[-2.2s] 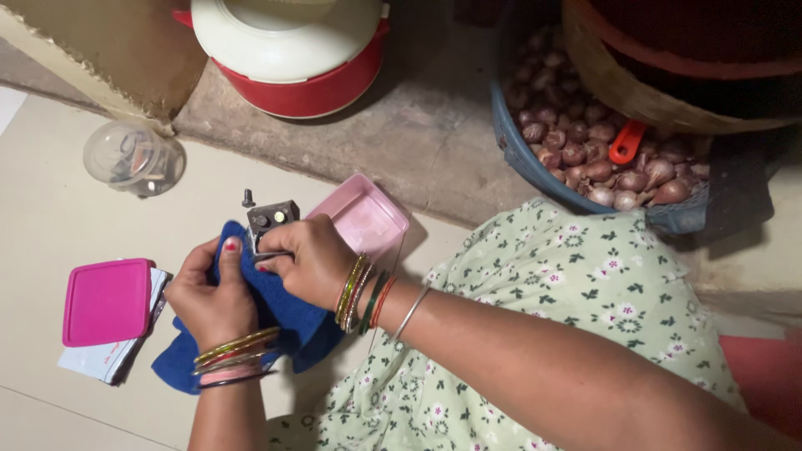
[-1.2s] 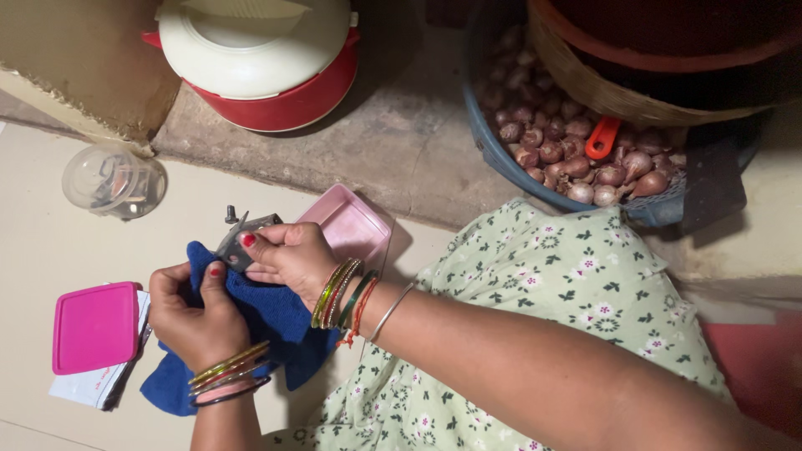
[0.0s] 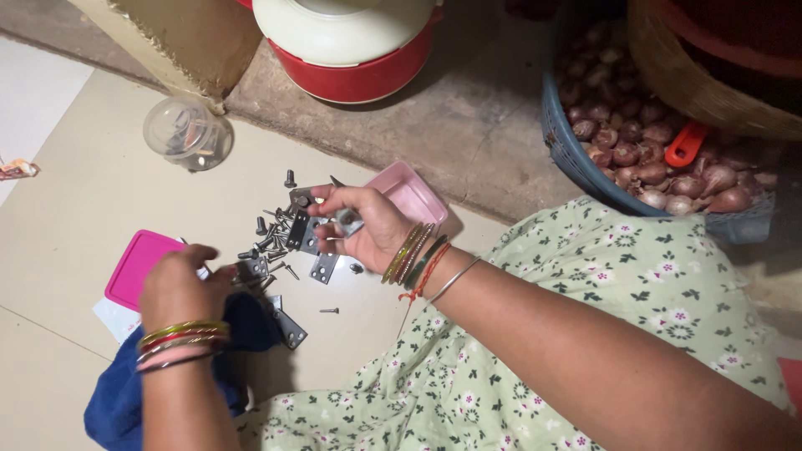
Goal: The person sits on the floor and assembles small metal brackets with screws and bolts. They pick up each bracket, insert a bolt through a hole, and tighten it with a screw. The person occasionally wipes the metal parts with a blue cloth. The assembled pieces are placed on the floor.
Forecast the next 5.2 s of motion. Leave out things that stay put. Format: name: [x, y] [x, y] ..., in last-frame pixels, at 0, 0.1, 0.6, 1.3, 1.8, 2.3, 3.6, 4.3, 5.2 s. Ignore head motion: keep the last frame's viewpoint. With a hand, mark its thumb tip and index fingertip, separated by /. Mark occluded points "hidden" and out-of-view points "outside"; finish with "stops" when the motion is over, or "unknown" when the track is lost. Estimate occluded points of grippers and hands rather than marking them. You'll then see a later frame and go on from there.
silver angle bracket: [342, 210] [334, 211] [324, 224] [322, 214] [317, 210] [317, 216] [325, 215] [314, 221] [333, 181]
dark metal plate with holes: [252, 269] [252, 269] [253, 260] [260, 235] [275, 194] [311, 213] [313, 217] [310, 216] [328, 184]
left hand: [231, 272]/[210, 255] [245, 271]/[229, 258] [253, 270]/[238, 268] [252, 238]/[248, 239] [259, 202]/[256, 199] [299, 212]/[292, 212] [328, 250]/[305, 194] [322, 257]/[297, 202] [298, 262]/[285, 246]
right hand: [324, 205]/[318, 196] [329, 197]/[318, 199] [329, 193]/[310, 210] [339, 195]/[308, 199] [333, 195]/[316, 193] [323, 197]/[308, 197] [329, 195]/[301, 205] [304, 241]/[317, 222] [324, 202]/[333, 191]

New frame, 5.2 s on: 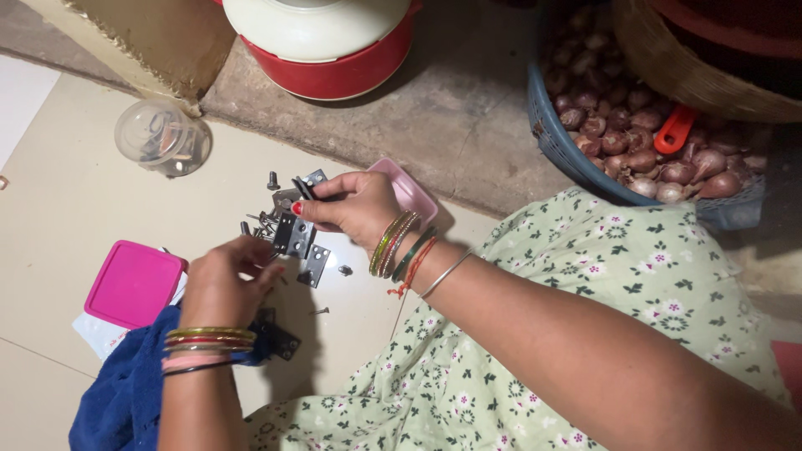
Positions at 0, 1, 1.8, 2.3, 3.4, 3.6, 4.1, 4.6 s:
silver angle bracket: [311, 185] [297, 213] [296, 216] [292, 212] [297, 212] [299, 211] [299, 205] [298, 204]
dark metal plate with holes: [302, 190] [290, 217] [284, 213] stops
left hand: [281, 270]/[267, 255] [260, 221]/[259, 219] [264, 214]/[258, 201] [263, 216]/[259, 204] [264, 217]/[268, 204] [262, 218]/[264, 204] [254, 216]/[262, 209] [263, 217]/[265, 207]
right hand: [303, 208]/[312, 196] [297, 208]/[289, 210] [300, 201]/[283, 209] [295, 214]/[290, 208] [292, 203]/[286, 198] [294, 211]/[288, 202] [289, 211]/[280, 205] [291, 210]/[279, 202]

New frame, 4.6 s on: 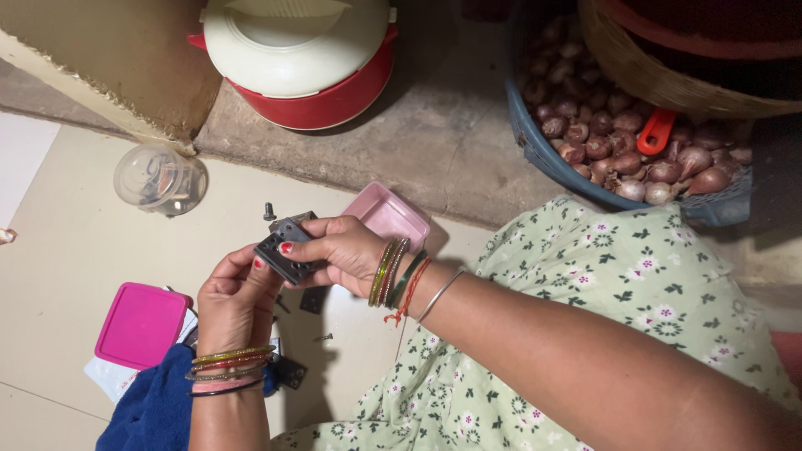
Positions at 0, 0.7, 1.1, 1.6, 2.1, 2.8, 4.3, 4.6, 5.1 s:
silver angle bracket: [296, 242] [295, 242] [296, 239] [303, 244] [298, 248] [290, 257] [301, 256] stops
left hand: [263, 258]/[264, 248] [258, 253]/[270, 253] [255, 251]/[270, 255] [265, 260]/[257, 244] [269, 259]/[278, 257] [265, 260]/[275, 256] [271, 259]/[286, 264] [274, 268]/[276, 256] [261, 262]/[270, 260]
right hand: [288, 249]/[277, 242] [289, 252]/[276, 244] [292, 252]/[276, 243] [294, 254]/[278, 248] [291, 257]/[289, 239] [287, 272]/[271, 232] [292, 270]/[276, 242] stops

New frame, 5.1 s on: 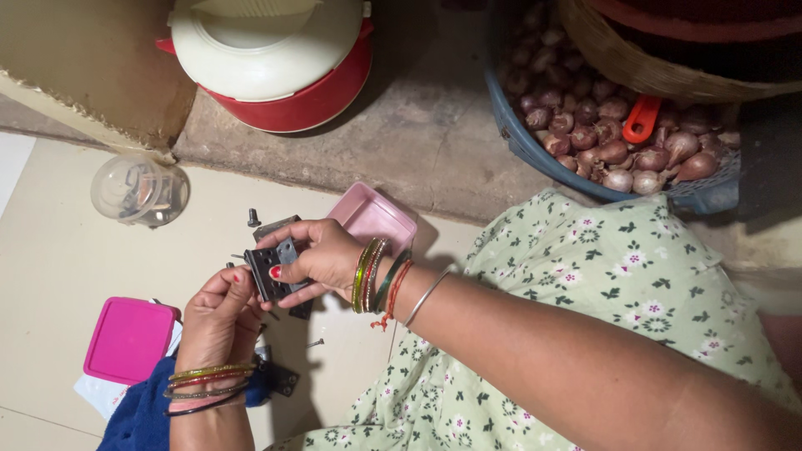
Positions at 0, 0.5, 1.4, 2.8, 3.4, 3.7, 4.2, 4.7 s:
dark metal plate with holes: [264, 273] [266, 273] [268, 271] [259, 272] [257, 269] [259, 263] [256, 256] [254, 259]
left hand: [242, 272]/[253, 269] [259, 276]/[265, 263] [250, 274]/[262, 267] [243, 274]/[244, 263] [236, 271]/[239, 256] [247, 281]/[233, 253] [222, 270]/[230, 260] [223, 266]/[240, 263]
right hand: [277, 274]/[261, 248] [275, 275]/[258, 248] [270, 274]/[259, 251] [254, 310]/[253, 254] [249, 310]/[260, 248] [248, 301]/[261, 256] [245, 276]/[245, 273] [245, 274]/[251, 276]

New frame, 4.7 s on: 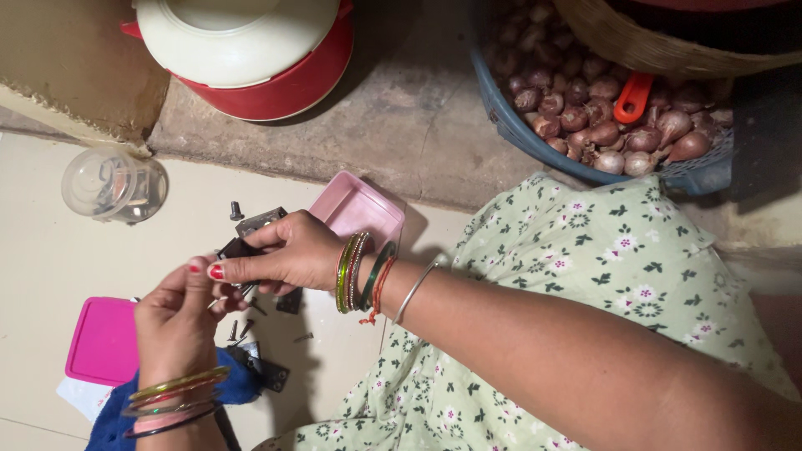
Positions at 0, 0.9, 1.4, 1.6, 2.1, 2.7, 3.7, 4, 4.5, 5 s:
silver angle bracket: [252, 252] [254, 257] [252, 260] [252, 259] [251, 260] [248, 262] [251, 267] [251, 264] [256, 269] [257, 268]
left hand: [202, 261]/[221, 258] [226, 275]/[221, 260] [223, 273]/[223, 263] [234, 269]/[235, 262] [216, 264]/[223, 257] [223, 274]/[220, 258] [233, 276]/[229, 263] [224, 275]/[229, 269] [240, 267]/[238, 268] [243, 278]/[238, 264]
right hand: [222, 269]/[231, 270] [223, 267]/[231, 270] [227, 265]/[236, 269] [227, 267]/[238, 270] [228, 265]/[238, 271] [229, 263]/[235, 272] [239, 241]/[238, 265] [243, 243]/[239, 263] [244, 248]/[244, 266] [246, 251]/[242, 268]

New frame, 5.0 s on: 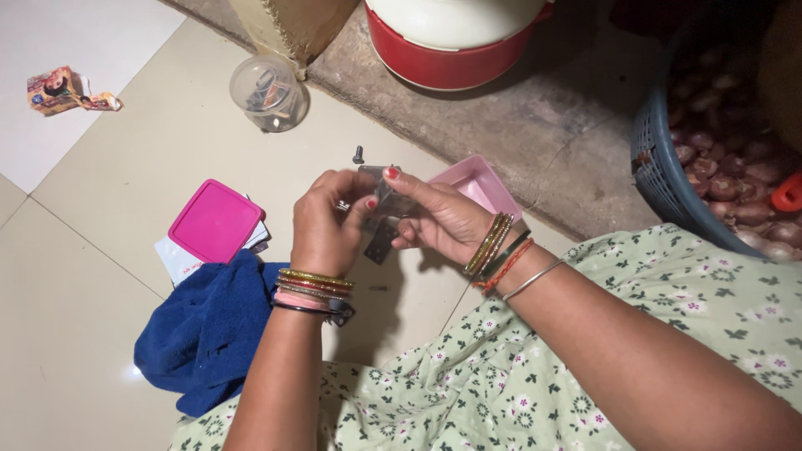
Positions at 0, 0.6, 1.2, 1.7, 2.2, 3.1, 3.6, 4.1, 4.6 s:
left hand: [370, 200]/[368, 186] [360, 196]/[372, 176] [371, 190]/[364, 191] [364, 210]/[375, 189] [374, 187]/[365, 198] [365, 194]/[365, 200] [313, 233]/[308, 227] [295, 289]/[294, 265] [299, 224]/[295, 204]
right hand: [395, 175]/[373, 191] [399, 175]/[380, 193] [396, 178]/[375, 196] [405, 166]/[382, 193] [396, 174]/[377, 200] [383, 190]/[371, 215] [387, 185]/[384, 217] [392, 176]/[386, 213] [388, 178]/[381, 210]

